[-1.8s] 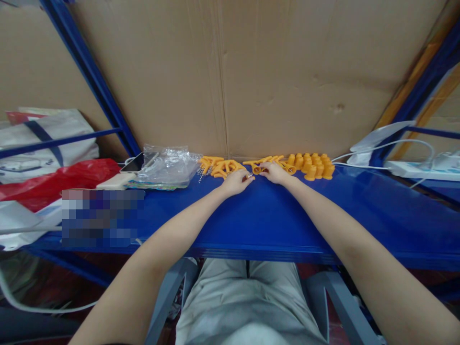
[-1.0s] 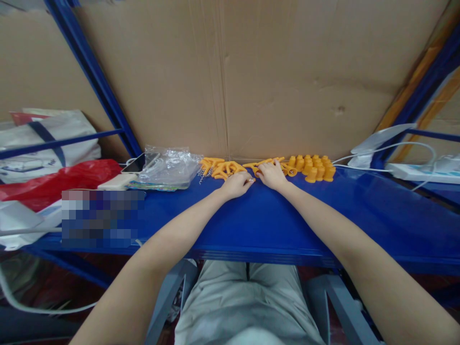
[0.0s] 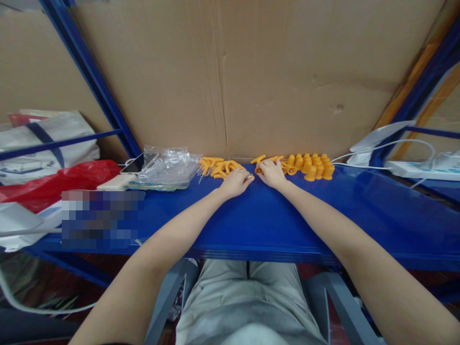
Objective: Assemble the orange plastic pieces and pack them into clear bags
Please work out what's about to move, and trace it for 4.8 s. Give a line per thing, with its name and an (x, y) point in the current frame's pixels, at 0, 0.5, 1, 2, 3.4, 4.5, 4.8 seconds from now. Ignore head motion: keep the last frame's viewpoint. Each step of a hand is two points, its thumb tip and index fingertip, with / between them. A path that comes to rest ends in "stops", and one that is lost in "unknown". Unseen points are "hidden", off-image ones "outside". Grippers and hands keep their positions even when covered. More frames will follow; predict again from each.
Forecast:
orange plastic cone: (319, 173) (319, 173) (319, 173) hidden (311, 164) (291, 166) (281, 167)

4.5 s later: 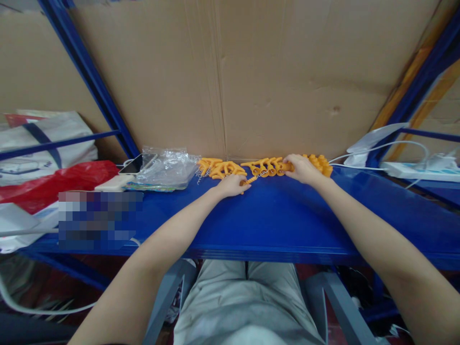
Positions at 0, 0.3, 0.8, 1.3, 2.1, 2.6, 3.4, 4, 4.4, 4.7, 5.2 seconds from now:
orange plastic stem with bead chain: (248, 181) (248, 181) (246, 176) (246, 172) (245, 169) (245, 169) (245, 170) (245, 171) (245, 171) (246, 170) (251, 154)
orange plastic cone: (289, 167) (278, 168) (271, 169) (267, 172) (265, 167) (265, 168) (263, 169) (266, 170) (266, 170) (266, 168) (261, 160)
left hand: (250, 185)/(246, 187) (250, 186)/(246, 188) (246, 179)/(244, 177) (246, 173)/(246, 170) (244, 172)/(244, 167) (246, 172)/(244, 167) (247, 171)/(244, 168) (248, 171)/(245, 169) (248, 172)/(246, 169) (248, 173)/(248, 162) (239, 183)/(243, 178)
right hand: (283, 170)/(281, 165) (276, 170)/(268, 165) (270, 171)/(262, 165) (266, 174)/(257, 166) (265, 163)/(266, 168) (266, 169)/(268, 166) (266, 171)/(266, 168) (267, 158)/(272, 178) (267, 157)/(271, 176) (268, 159)/(269, 167) (254, 164)/(258, 157)

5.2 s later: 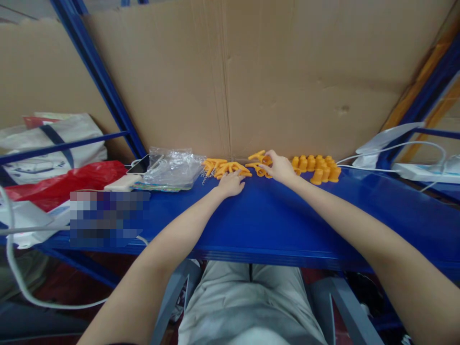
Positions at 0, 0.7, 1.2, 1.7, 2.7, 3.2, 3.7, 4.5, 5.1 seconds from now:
orange plastic cone: (266, 161) (254, 171) (253, 171) (253, 171) hidden hidden hidden hidden hidden
left hand: (243, 183)/(247, 179) (236, 177)/(237, 176) (235, 172)/(237, 169) (234, 175)/(240, 172) (245, 182)/(249, 181) (244, 175)/(250, 169) (238, 169)/(242, 163) (250, 169)/(251, 167) (250, 170)/(248, 167)
right hand: (260, 164)/(263, 158) (253, 173)/(256, 170) (255, 172)/(258, 169) (257, 172)/(258, 168) (250, 175)/(245, 176) (253, 170)/(246, 170) (247, 171)/(240, 168) (267, 169)/(265, 171) (273, 167)/(274, 173)

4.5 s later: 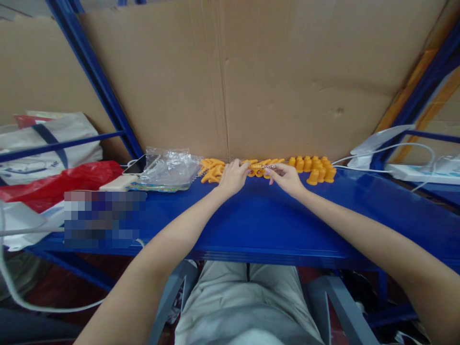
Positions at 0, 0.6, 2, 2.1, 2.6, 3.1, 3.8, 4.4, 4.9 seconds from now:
orange plastic cone: (313, 179) (313, 179) (310, 177) (308, 176) (296, 176) (291, 174) (278, 172) (273, 169) (271, 171)
right hand: (264, 170)/(262, 171) (270, 168)/(271, 173) (308, 174)/(307, 169) (306, 175)/(304, 170) (299, 174)/(299, 172) (288, 177)/(288, 171) (278, 175)/(273, 169) (274, 174)/(269, 163) (272, 166)/(275, 166)

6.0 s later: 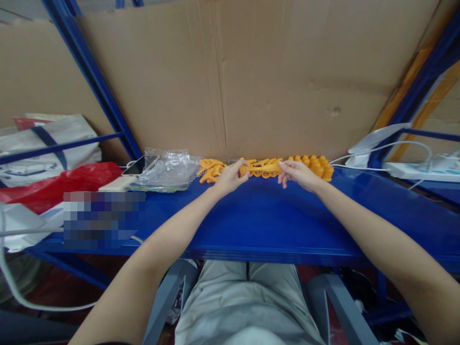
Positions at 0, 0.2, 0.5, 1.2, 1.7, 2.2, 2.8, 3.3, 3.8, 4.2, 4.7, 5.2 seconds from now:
right hand: (274, 162)/(279, 171) (275, 158)/(278, 174) (273, 164)/(272, 168) (271, 170)/(270, 163) (271, 175)/(268, 162) (272, 173)/(272, 172) (270, 176)/(269, 168) (269, 175)/(267, 165) (264, 176)/(262, 171) (263, 177)/(263, 177) (255, 172)/(254, 168) (256, 177)/(254, 174)

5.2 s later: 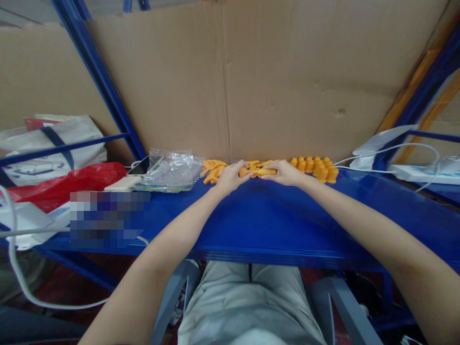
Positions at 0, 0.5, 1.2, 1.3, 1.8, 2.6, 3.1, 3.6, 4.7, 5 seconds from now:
orange plastic stem with bead chain: (247, 172) (243, 163) (249, 157) (249, 158) (244, 163) stops
orange plastic cone: (268, 172) (264, 166) (255, 165) (253, 166) (246, 172) stops
orange plastic stem with bead chain: hidden hidden (237, 177) (237, 177) (235, 177) (234, 178) (232, 175) (232, 172) (236, 169) (237, 165)
orange plastic cone: hidden hidden (320, 178) (320, 178) (320, 178) (320, 178) (320, 178) (320, 178) (316, 176) (307, 179)
left hand: (251, 173)/(247, 169) (246, 169)/(244, 157) (231, 183)/(239, 183) (230, 184)/(239, 183) (230, 182)/(238, 183) (230, 182)/(238, 182) (228, 177)/(235, 176) (229, 178)/(235, 175) (238, 167)/(237, 169) (237, 161)/(239, 160)
right hand: (260, 178)/(258, 175) (258, 169)/(259, 168) (251, 161)/(252, 157) (249, 162)/(250, 159) (244, 168)/(241, 162) (236, 171)/(238, 168) (243, 170)/(242, 168) (293, 161)/(289, 159) (315, 171)/(311, 166) (304, 177)/(306, 174)

